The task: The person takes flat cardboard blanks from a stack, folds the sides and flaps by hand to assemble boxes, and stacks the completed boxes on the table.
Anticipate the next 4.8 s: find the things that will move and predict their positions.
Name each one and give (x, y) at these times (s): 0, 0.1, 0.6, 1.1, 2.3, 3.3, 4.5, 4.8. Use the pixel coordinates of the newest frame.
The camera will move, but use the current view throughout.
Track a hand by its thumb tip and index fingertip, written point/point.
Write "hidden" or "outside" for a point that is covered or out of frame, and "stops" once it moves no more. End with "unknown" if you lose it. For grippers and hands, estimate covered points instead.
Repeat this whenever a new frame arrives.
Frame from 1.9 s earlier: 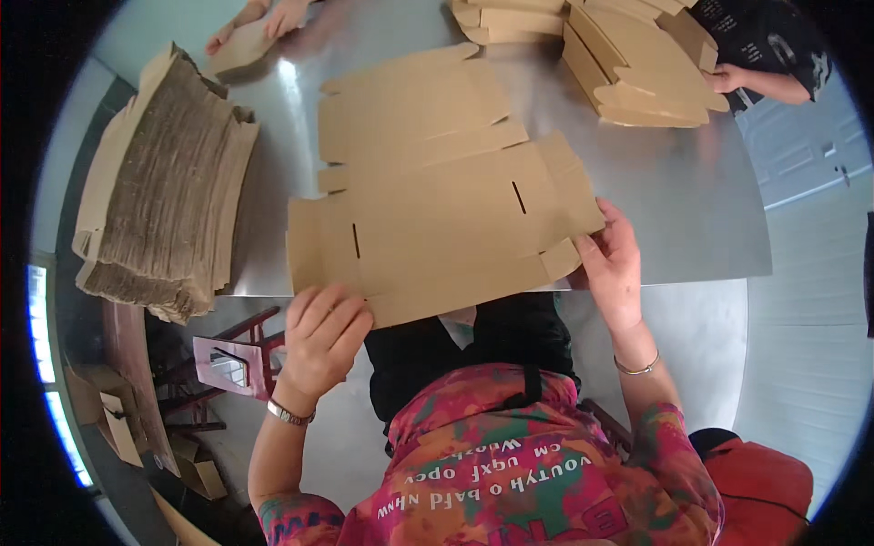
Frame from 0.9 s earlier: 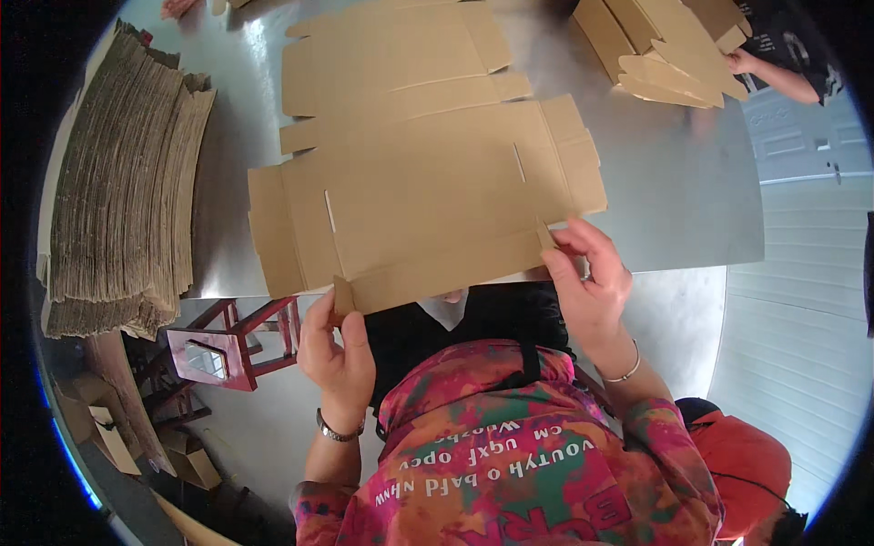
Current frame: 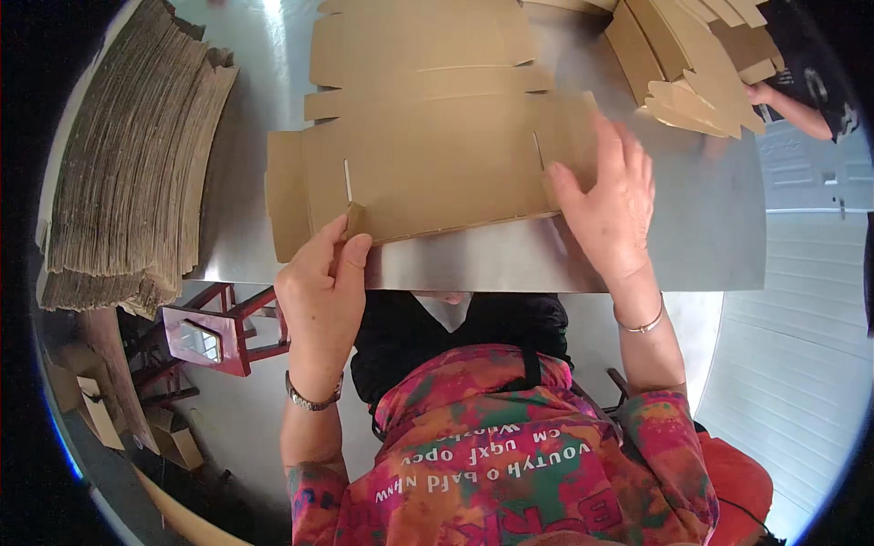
brown cardboard box blank: (437, 143) (435, 143) (427, 133) (430, 133) (433, 143) (428, 132) (414, 160) (408, 165)
left hand: (361, 241)/(344, 224) (355, 241)/(334, 219) (354, 234)/(279, 165) (367, 198)/(352, 170) (341, 199)/(330, 195) (320, 86)/(318, 98) (313, 162)/(307, 121) (300, 185)/(298, 140)
right hand: (567, 161)/(604, 113) (564, 170)/(612, 116) (557, 174)/(576, 96) (538, 157)/(551, 106) (531, 163)/(542, 136) (511, 51)/(513, 61) (511, 117)/(523, 60) (511, 155)/(516, 93)

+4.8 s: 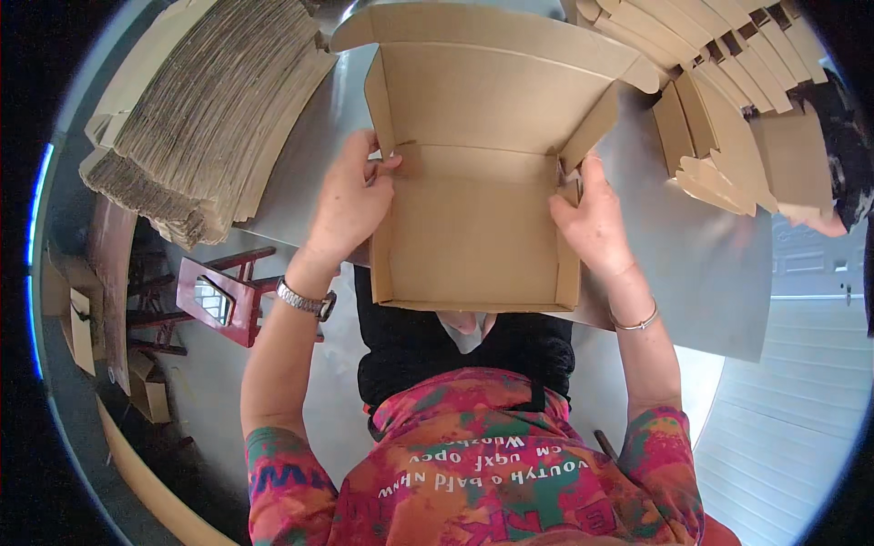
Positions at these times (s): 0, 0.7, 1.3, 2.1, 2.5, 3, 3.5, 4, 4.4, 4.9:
brown cardboard box blank: (478, 184) (476, 202) (470, 244) (466, 271) (472, 261) (510, 148) (721, 182) (735, 141) (734, 130) (734, 130)
brown cardboard box blank: (139, 66) (139, 66) (139, 66) (139, 66) (139, 66) (139, 66) (139, 66) (139, 66) (139, 66) (159, 40)
left hand: (380, 174)/(389, 135) (386, 184)/(387, 167) (380, 184)/(384, 168) (390, 219)/(421, 181) (389, 212)/(380, 173) (433, 116)/(434, 95) (624, 136)/(564, 67) (443, 172)/(429, 131) (390, 187)/(384, 153) (198, 48)/(188, 54)
right hand: (561, 197)/(576, 146) (562, 202)/(588, 165) (546, 236)/(578, 179) (546, 269)/(542, 201) (559, 267)/(551, 198) (742, 252)/(750, 204) (726, 241)/(727, 218) (757, 178)/(753, 180) (747, 178)/(746, 176) (515, 218)/(518, 176)

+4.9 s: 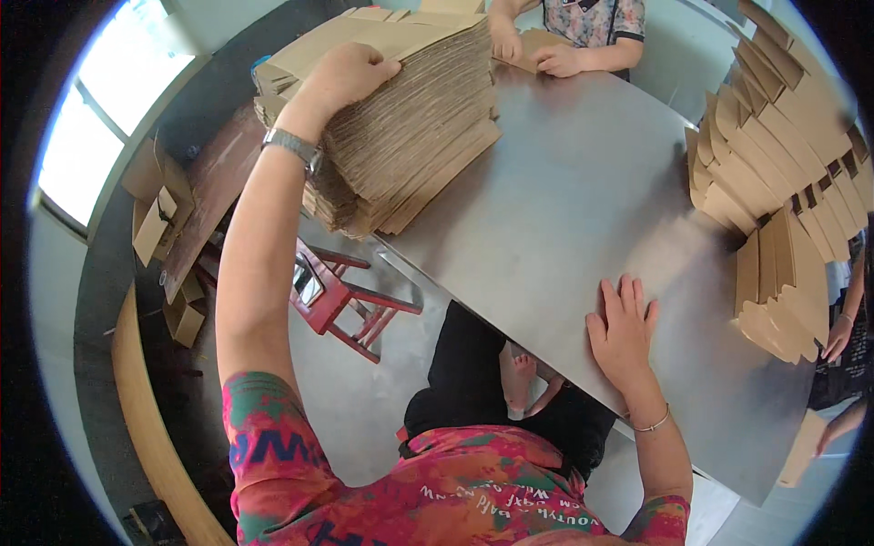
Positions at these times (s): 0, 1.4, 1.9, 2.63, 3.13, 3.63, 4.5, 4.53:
left hand: (393, 69)/(379, 66) (475, 21)/(453, 18) (453, 33)/(449, 29) (442, 30)/(423, 29) (430, 37)/(422, 32) (430, 33)/(420, 14) (411, 25)/(401, 29) (414, 29)/(403, 32)
right hand: (595, 319)/(609, 285) (589, 320)/(604, 288) (579, 315)/(595, 288) (573, 305)/(587, 279) (569, 299)/(582, 283) (572, 304)/(586, 283) stops

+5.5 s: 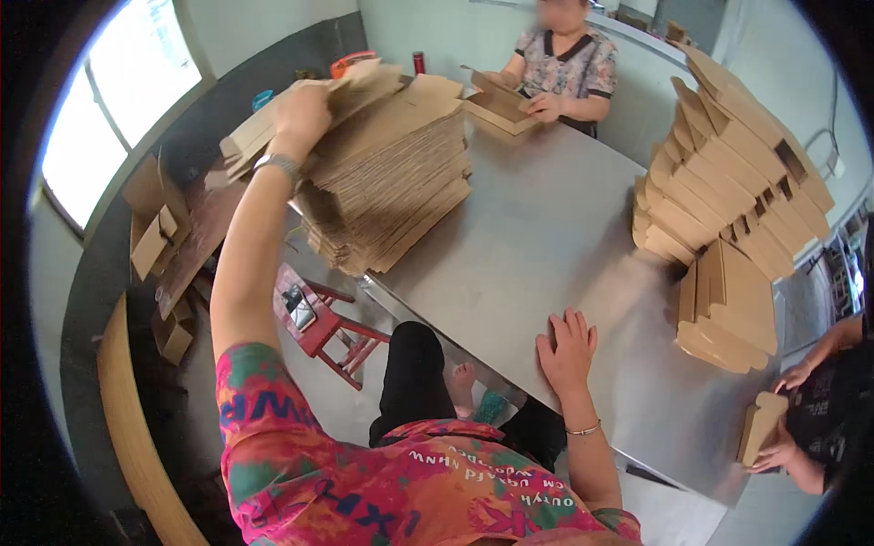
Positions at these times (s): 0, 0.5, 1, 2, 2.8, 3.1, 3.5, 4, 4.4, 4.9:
brown cardboard box blank: (321, 102) (401, 65) (514, 230) (518, 301) (540, 293) (548, 296) (550, 289) (548, 288) (553, 289) (539, 292)
left hand: (317, 102)/(317, 102) (382, 62)/(376, 53) (523, 311)/(529, 306) (434, 347)/(437, 339) (465, 304)/(464, 298) (463, 296)/(465, 287) (466, 296)/(461, 247) (485, 307)/(486, 287) (492, 294)/(481, 271) (488, 299)/(484, 283)

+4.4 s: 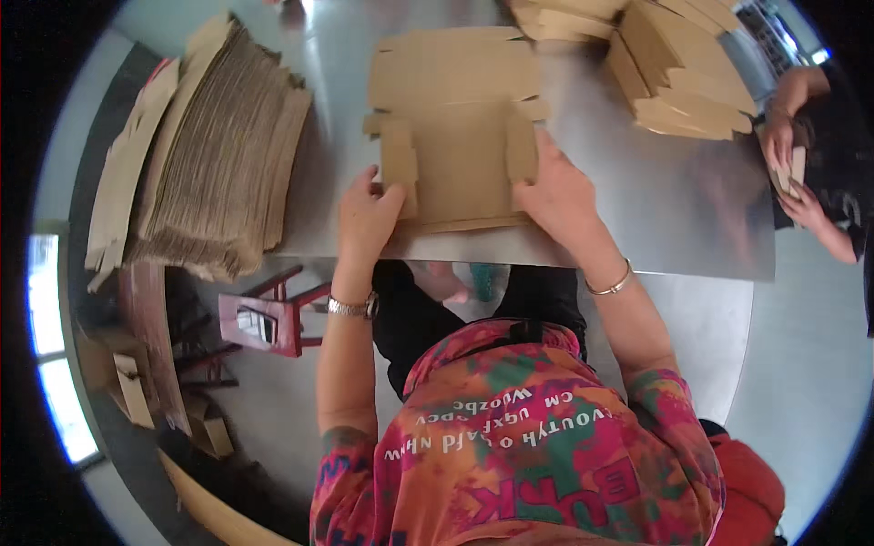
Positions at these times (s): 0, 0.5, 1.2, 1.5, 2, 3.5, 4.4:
brown cardboard box blank: (457, 136) (443, 148) (448, 142) (448, 140) (444, 135) (432, 179) (436, 183)
left hand: (393, 185)/(368, 168) (390, 193)/(378, 178) (400, 221)/(387, 188) (409, 210)/(398, 207) (384, 187)/(374, 184) (363, 188)/(354, 195) (364, 198)/(352, 185)
right hand: (521, 180)/(539, 137) (516, 179)/(519, 151) (527, 182)/(527, 144) (531, 184)/(531, 146) (532, 177)/(532, 156) (500, 149)/(515, 151) (506, 156)/(508, 111)

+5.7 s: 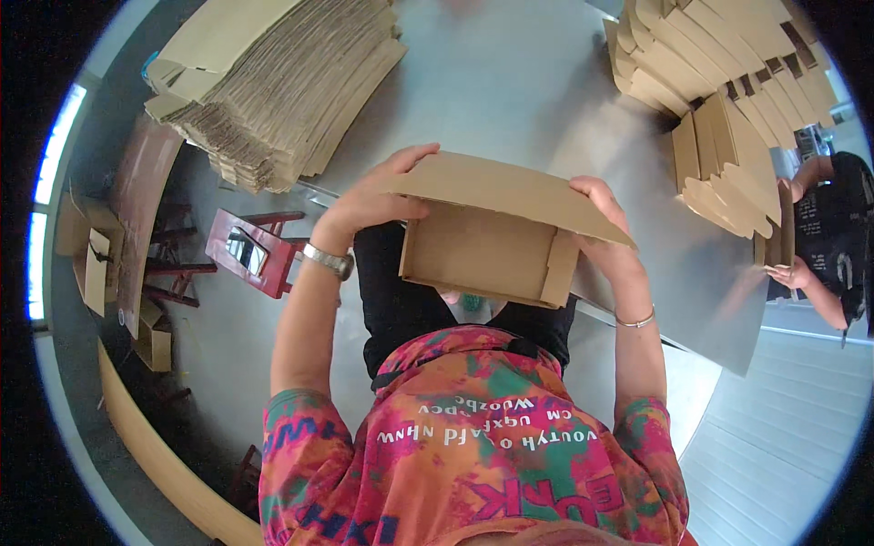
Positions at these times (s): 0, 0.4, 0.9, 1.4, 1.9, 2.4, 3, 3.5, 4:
brown cardboard box blank: (494, 232) (491, 230) (478, 262) (509, 229) (505, 239) (486, 228) (481, 237) (435, 227) (498, 232)
left hand: (428, 201)/(436, 150) (413, 152)/(430, 163) (431, 208)/(434, 158) (471, 179)/(467, 143) (461, 184)/(456, 150) (417, 174)/(404, 144) (416, 219)/(411, 186) (363, 229)/(359, 192) (410, 229)/(414, 189)
right hand: (572, 210)/(574, 187) (579, 222)/(574, 195) (579, 243)/(573, 204) (566, 182)/(561, 174) (548, 183)/(547, 176) (544, 175)/(545, 165) (546, 184)/(546, 170) (510, 229)/(537, 199) (565, 251)/(574, 229)

